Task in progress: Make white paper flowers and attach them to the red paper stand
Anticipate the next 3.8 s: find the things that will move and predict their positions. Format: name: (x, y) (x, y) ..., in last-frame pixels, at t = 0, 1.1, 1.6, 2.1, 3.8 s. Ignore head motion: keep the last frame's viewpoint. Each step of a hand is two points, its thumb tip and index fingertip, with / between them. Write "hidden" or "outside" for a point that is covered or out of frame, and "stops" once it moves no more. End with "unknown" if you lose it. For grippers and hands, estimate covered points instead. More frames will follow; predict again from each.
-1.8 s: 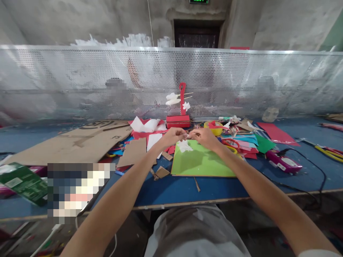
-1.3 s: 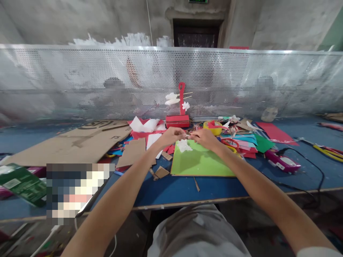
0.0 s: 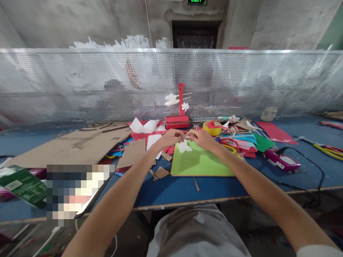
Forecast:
small white paper petal: (185, 136) (186, 135) (187, 135) (186, 143) (187, 145)
left hand: (186, 138)/(185, 140) (185, 137)/(183, 139) (184, 139)/(184, 140) (181, 147)/(181, 146) (161, 143)/(163, 136)
right hand: (188, 137)/(187, 137) (189, 134)/(190, 136) (190, 134)/(195, 141) (189, 148)/(192, 149) (186, 144)/(189, 143)

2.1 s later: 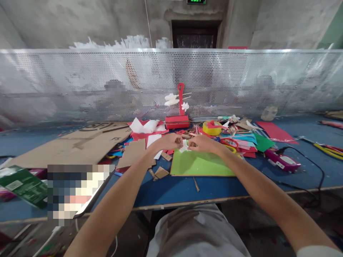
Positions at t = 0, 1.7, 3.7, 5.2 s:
white paper sheet: (153, 142) (156, 147) (176, 131) (173, 123)
yellow-handled scissors: (229, 147) (229, 147) hidden (215, 118)
left hand: (181, 147)/(181, 146) (161, 143)/(163, 136) (177, 131)/(180, 128) (178, 127)/(179, 123)

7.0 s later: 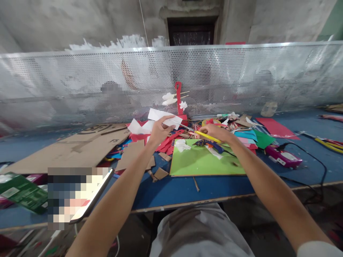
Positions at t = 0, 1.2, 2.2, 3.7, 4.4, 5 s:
white paper sheet: (165, 118) (168, 120) (169, 120) (174, 122) (176, 123) (178, 128)
left hand: (176, 126)/(174, 117) (176, 125)/(176, 120) (173, 123)/(174, 119) (178, 128)/(178, 121) (173, 126)/(174, 121) (177, 131)/(179, 124)
right hand: (197, 138)/(201, 139) (200, 139)/(202, 139) (203, 138)/(204, 139) (202, 138)/(204, 140) (204, 139)/(207, 140) (201, 142)/(205, 142)

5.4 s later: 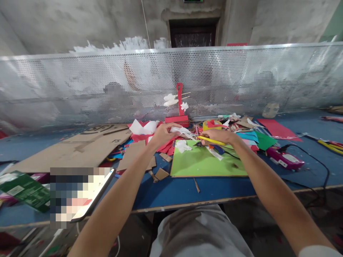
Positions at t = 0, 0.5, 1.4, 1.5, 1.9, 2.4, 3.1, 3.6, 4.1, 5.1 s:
white paper sheet: (180, 131) (180, 131) (179, 130) (179, 130) (178, 127) (177, 136) (156, 147) (152, 144) stops
yellow-handled scissors: (203, 138) (203, 138) (204, 138) (209, 136) (226, 132) (230, 142) stops
left hand: (180, 134)/(181, 128) (182, 134)/(182, 127) (181, 134)/(182, 127) (180, 132)/(180, 125) (176, 128)/(177, 121) (174, 130)/(180, 125) (164, 136)/(173, 127) (178, 133)/(179, 134) (188, 137)/(186, 132) (185, 135)/(184, 137)
right hand: (200, 143)/(203, 144) (199, 142)/(201, 144) (202, 142)/(205, 142) (206, 141)/(209, 141) (221, 137)/(227, 135) (223, 136)/(225, 134) (188, 133)/(189, 133) (186, 134)/(186, 132) (185, 134)/(187, 134) (186, 133)/(191, 131)

